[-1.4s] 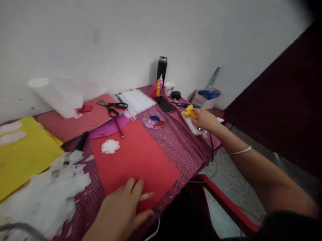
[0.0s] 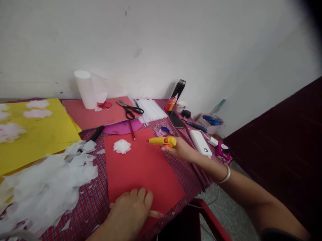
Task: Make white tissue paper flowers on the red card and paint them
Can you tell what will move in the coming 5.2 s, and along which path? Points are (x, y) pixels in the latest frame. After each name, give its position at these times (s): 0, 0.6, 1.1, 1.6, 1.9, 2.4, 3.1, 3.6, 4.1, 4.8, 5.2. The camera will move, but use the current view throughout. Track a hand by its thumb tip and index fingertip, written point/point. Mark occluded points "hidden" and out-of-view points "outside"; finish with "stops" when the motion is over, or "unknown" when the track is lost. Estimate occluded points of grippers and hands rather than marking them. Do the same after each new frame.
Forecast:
left hand: (149, 211)/(144, 197) (150, 208)/(145, 199) (149, 203)/(145, 200) (148, 203)/(149, 194) (150, 204)/(149, 193) (144, 201)/(148, 192) (150, 205)/(149, 191) (142, 201)/(149, 192) (148, 205)/(149, 192) (146, 201)/(148, 192) (143, 201)/(149, 193)
right hand: (161, 149)/(162, 147) (160, 148)/(160, 147) (163, 149)/(163, 147) (159, 148)/(156, 145) (159, 147)/(157, 146) (157, 150)/(155, 148) (163, 149)/(161, 147) (159, 147)/(158, 146) (158, 147)/(157, 146) stops

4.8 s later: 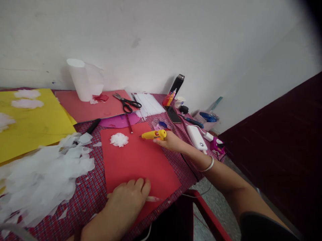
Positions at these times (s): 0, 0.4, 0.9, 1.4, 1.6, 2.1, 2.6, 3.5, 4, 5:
yellow hot glue gun: (156, 135) (156, 134) (159, 133) (161, 134) (160, 137) (162, 132) (161, 136) (199, 122) (197, 127) (197, 127)
flat wooden stick: (149, 198) (149, 198) (149, 198) (149, 198) (149, 198) (149, 198) (149, 198) (148, 197) (147, 196) (153, 135)
left hand: (143, 192)/(145, 184) (140, 192)/(145, 184) (143, 192)/(145, 184) (139, 193)/(145, 185) (141, 192)/(145, 185) (140, 192)/(146, 184) (137, 192)/(147, 182) (141, 190)/(145, 190) (143, 174)/(144, 185) (86, 135)/(81, 135)
right hand: (154, 141)/(153, 140) (153, 140)/(153, 139) (156, 139)/(157, 139) (157, 141)/(157, 140) (158, 142)/(158, 142) (159, 138)/(159, 142) (159, 142)/(156, 140) (201, 128)/(203, 124) (195, 133)/(193, 127) (153, 133)/(151, 141)

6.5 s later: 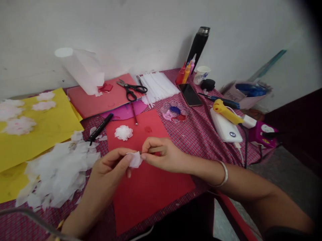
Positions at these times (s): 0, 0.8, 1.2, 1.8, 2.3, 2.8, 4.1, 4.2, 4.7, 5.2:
flat wooden stick: (155, 149) (156, 150) (155, 151) (158, 145) (157, 148) (157, 146) (148, 142) (148, 142) (151, 146) (158, 108)
small white tissue square: (133, 159) (130, 155) (129, 153) (129, 149) (127, 148) (128, 149) (133, 154) (133, 155) (139, 160) (148, 122)
small white tissue square: (136, 161) (137, 155) (141, 157) (144, 174) stops
left hand: (133, 155)/(136, 157) (126, 149)/(130, 148) (129, 148)/(126, 153) (132, 151)/(130, 147) (131, 148)/(131, 151) (125, 147)/(126, 149) (133, 157)/(134, 155) (132, 157)/(134, 157) (133, 170)/(144, 165) (144, 164)/(146, 154)
right hand: (140, 158)/(147, 157) (140, 156)/(146, 156) (136, 160)/(147, 159) (157, 146)/(153, 148) (157, 151)/(152, 154) (156, 150)/(151, 151) (149, 135)/(148, 140) (148, 137)/(147, 139) (148, 139)/(151, 148) (152, 111)/(155, 115)

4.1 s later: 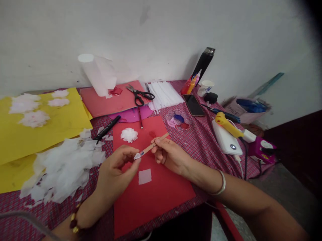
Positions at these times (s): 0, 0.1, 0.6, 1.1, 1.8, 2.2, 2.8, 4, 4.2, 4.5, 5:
flat wooden stick: (153, 145) (153, 145) (156, 150) (164, 114) (170, 110) (173, 119) (171, 133) (158, 140) (161, 143) (159, 142) (170, 128)
small white tissue square: (138, 156) (138, 157) (143, 162) (153, 127) (154, 130) stops
small white tissue square: (145, 177) (145, 177) (145, 177) (145, 177) (145, 177) (145, 177) (139, 158) (133, 150) (138, 156) (137, 157) (167, 139)
left hand: (138, 158)/(140, 156) (138, 159)/(140, 158) (138, 171)/(148, 168) (147, 167)/(149, 158) (148, 166)/(150, 158) (140, 164)/(139, 161) (140, 157)/(135, 158) (133, 152)/(131, 150) (133, 162)/(139, 160) (131, 162)/(137, 162) (148, 152)/(153, 152)
right hand: (155, 139)/(153, 144) (155, 140)/(153, 142) (154, 143)/(156, 152) (159, 116)/(161, 121) (162, 113)/(163, 117) (164, 116)/(168, 122) (164, 132)/(160, 134) (154, 142)/(150, 142) (154, 140)/(151, 147) (153, 148)/(148, 148) (167, 124)/(165, 131)

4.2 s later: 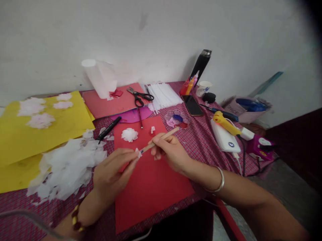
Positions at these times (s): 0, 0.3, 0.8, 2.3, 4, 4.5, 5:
flat wooden stick: (159, 141) (158, 140) (168, 127) (166, 118) (164, 117) (164, 117) (168, 118)
small white tissue square: (138, 154) (138, 155) (167, 137) (155, 128) (154, 128) stops
left hand: (133, 159)/(139, 157) (132, 159)/(137, 159) (147, 150)/(152, 150) (150, 128)/(148, 131) (151, 129)/(150, 130) (150, 129)/(151, 132) (129, 113)/(133, 113)
right hand: (153, 138)/(150, 145) (152, 145)/(147, 146) (165, 123)/(163, 130) (159, 123)/(158, 124) (158, 121)/(157, 123) (159, 121)/(157, 123) (164, 120)/(161, 123)

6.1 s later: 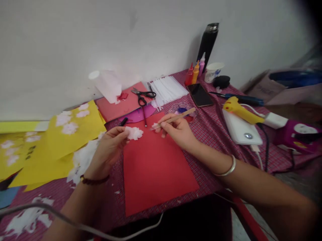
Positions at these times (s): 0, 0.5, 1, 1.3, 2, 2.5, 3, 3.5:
flat wooden stick: (173, 119) (162, 131) (162, 130) (159, 129) (162, 129) (153, 134) (163, 128) (176, 109)
small white tissue square: (127, 133) (141, 141) (139, 139) (137, 140) (142, 142) (145, 146) (161, 143) (164, 120)
left hand: (130, 132)/(127, 131) (143, 139)/(141, 135) (138, 137)/(137, 134) (137, 140)/(133, 137) (142, 142)/(141, 140) (146, 146)/(147, 150) (149, 140)/(149, 145) (156, 130)/(156, 133)
right hand: (160, 122)/(160, 124) (151, 136)/(149, 138) (151, 135)/(148, 136) (150, 133)/(148, 132) (150, 133)/(149, 138) (151, 135)/(151, 136) (158, 125)/(160, 132) (168, 111)/(169, 114)

